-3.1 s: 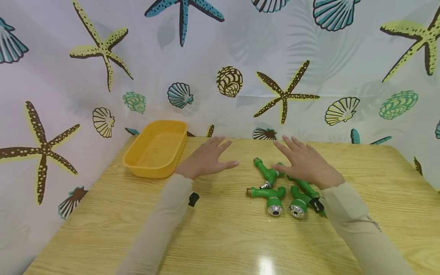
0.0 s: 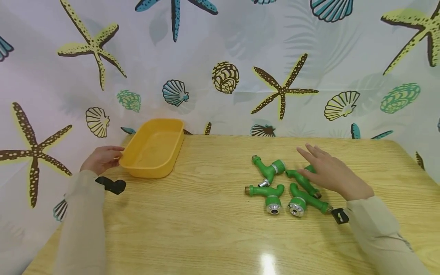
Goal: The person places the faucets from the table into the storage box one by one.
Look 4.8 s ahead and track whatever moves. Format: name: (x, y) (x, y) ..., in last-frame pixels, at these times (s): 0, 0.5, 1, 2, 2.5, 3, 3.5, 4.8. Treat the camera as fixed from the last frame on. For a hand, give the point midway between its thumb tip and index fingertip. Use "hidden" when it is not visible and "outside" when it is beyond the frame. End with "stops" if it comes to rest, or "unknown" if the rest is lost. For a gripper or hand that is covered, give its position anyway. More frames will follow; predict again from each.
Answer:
yellow plastic storage box: (153, 148) (152, 148) (153, 150) (159, 154) (167, 157) (173, 159) (185, 165) (207, 172)
left hand: (130, 151) (131, 153) (133, 154) (137, 157) (144, 158) (150, 161) (159, 164) (179, 172)

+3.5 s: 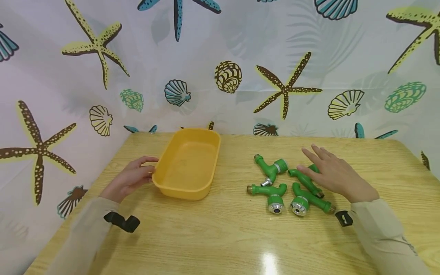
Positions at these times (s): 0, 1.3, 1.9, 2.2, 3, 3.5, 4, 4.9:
yellow plastic storage box: (188, 163) (208, 171) (215, 173) (216, 174) (219, 174) stops
left hand: (162, 163) (181, 171) (187, 174) (188, 175) (192, 174) stops

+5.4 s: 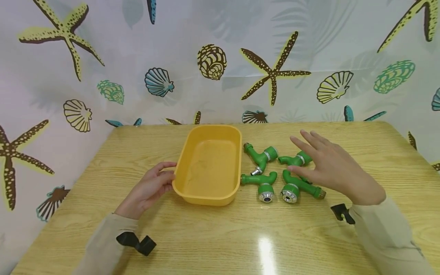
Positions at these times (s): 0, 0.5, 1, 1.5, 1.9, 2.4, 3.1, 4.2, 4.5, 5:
right hand: (288, 153) (284, 157) (281, 166) (280, 171) (280, 177) (279, 182) (282, 188) (280, 197) (281, 199) (283, 199)

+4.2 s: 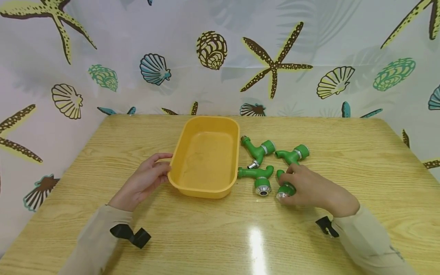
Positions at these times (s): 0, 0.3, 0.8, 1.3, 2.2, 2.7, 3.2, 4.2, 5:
green faucet with chrome cap: (289, 185) (290, 186) (291, 186) (291, 186) (301, 177) (306, 173) stops
right hand: (276, 192) (278, 194) (280, 194) (280, 194) (288, 186) (293, 183) (294, 182) (296, 182) (297, 180)

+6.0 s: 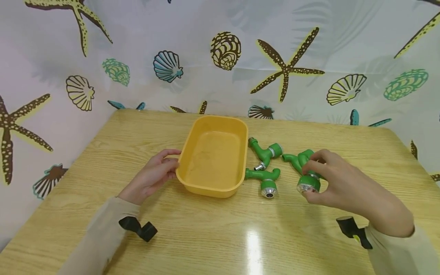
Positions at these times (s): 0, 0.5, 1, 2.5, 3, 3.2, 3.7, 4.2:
green faucet with chrome cap: (312, 175) (305, 174) (296, 170) (274, 165) (265, 163) stops
right hand: (301, 183) (294, 183) (285, 178) (265, 172) (257, 169) stops

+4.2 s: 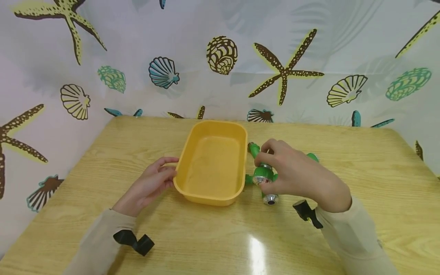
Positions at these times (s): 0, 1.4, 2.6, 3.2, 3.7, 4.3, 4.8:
green faucet with chrome cap: (267, 167) (259, 164) (245, 162) (234, 163) (220, 168) (214, 175) (209, 178)
right hand: (259, 175) (252, 171) (240, 170) (230, 170) (219, 175) (213, 181) (208, 185)

